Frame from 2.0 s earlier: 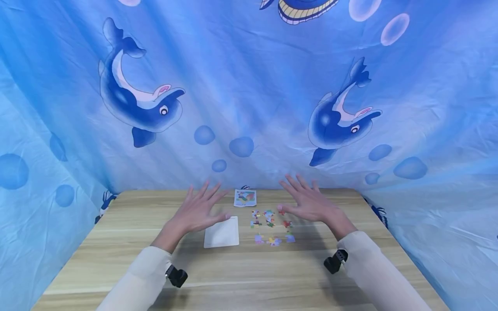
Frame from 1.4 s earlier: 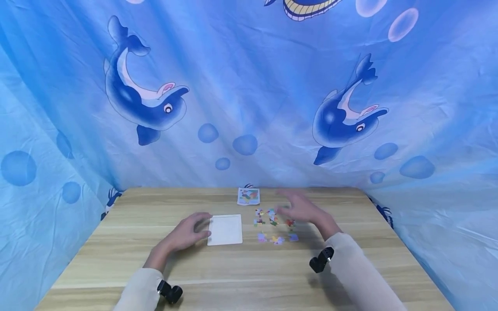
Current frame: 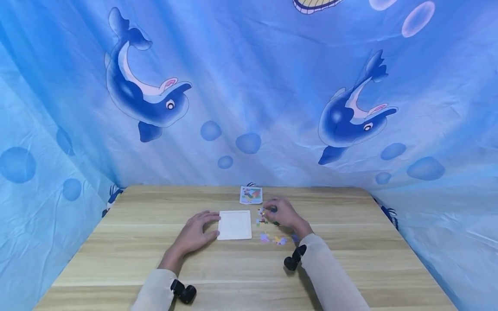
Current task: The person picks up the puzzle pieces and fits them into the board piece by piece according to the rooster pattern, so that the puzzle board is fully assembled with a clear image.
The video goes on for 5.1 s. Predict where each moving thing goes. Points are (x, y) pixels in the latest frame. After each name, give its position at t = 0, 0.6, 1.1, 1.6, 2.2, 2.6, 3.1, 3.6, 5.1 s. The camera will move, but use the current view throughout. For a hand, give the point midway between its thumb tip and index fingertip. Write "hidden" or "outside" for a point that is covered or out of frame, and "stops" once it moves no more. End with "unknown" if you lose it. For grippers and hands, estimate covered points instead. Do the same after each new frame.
puzzle piece with sun and rooster head: (261, 211) (253, 211) (232, 214) (227, 216) stops
puzzle piece with rooster chest: (261, 221) (261, 221) (261, 221) (261, 221) (261, 221) (261, 221) (261, 221) (261, 222) (237, 220)
right hand: (259, 213) (249, 215) (230, 215) (223, 218) (223, 218) (234, 213) (264, 215) (259, 225) (234, 224)

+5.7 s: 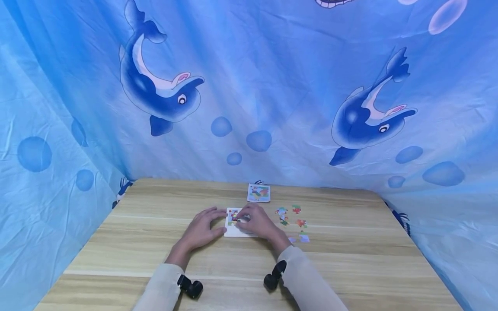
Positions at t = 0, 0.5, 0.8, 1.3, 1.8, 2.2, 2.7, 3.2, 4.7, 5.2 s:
light blue sky puzzle piece: (282, 211) (282, 211) (282, 211) (282, 211) (282, 211) (282, 211) (282, 211) (283, 211) (254, 210) (244, 212)
right hand: (231, 223) (231, 224) (231, 222) (230, 224) (230, 223) (248, 214) (280, 209) (279, 212) (253, 211) (240, 214)

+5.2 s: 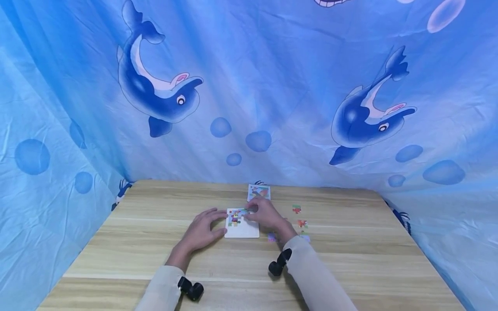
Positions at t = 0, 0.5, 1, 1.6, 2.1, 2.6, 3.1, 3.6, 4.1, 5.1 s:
green and red corner puzzle piece: (296, 209) (296, 209) (296, 209) (296, 209) (296, 209) (296, 209) (297, 209) (297, 209) (294, 209) (268, 212)
right hand: (240, 215) (239, 216) (239, 215) (239, 215) (255, 208) (290, 208) (296, 210) (296, 211) (293, 210) (266, 211)

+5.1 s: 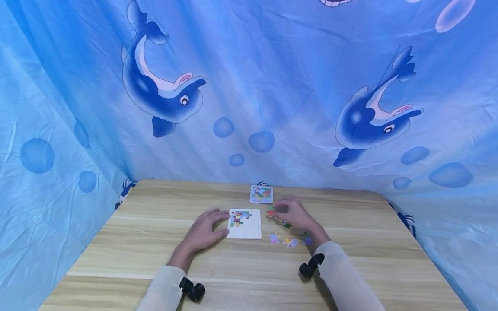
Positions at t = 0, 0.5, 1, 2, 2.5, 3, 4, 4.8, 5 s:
green and red corner puzzle piece: (271, 213) (258, 215) (254, 215) stops
puzzle piece with multicolored rooster wing: (286, 224) (286, 224) (286, 224) (286, 224) (286, 224) (286, 224) (286, 222) (282, 220) (278, 219)
right hand: (268, 212) (256, 215) (251, 216) (250, 216) (254, 214) (283, 219) (286, 225) (282, 222) (277, 221)

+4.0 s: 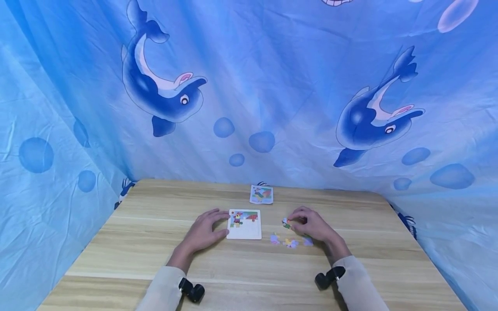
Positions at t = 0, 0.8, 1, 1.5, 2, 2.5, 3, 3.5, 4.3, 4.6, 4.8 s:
puzzle piece with multicolored rooster wing: (286, 223) (282, 220) (278, 219) (262, 220) (251, 222) (245, 222) stops
right hand: (286, 226) (282, 222) (277, 222) (261, 222) (248, 221) (244, 224) stops

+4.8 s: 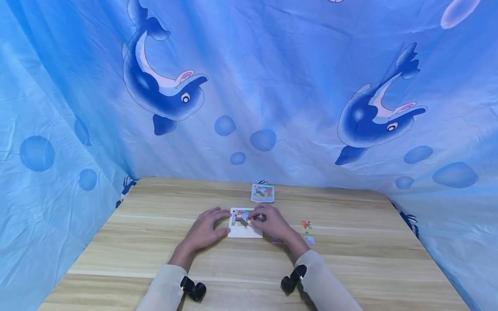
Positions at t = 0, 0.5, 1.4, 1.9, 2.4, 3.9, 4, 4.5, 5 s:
lavender corner puzzle piece: (276, 240) (276, 240) (276, 238) (276, 237) (271, 236) (235, 230) stops
right hand: (245, 222) (268, 230) (275, 242) (275, 242) (270, 239) (233, 232) stops

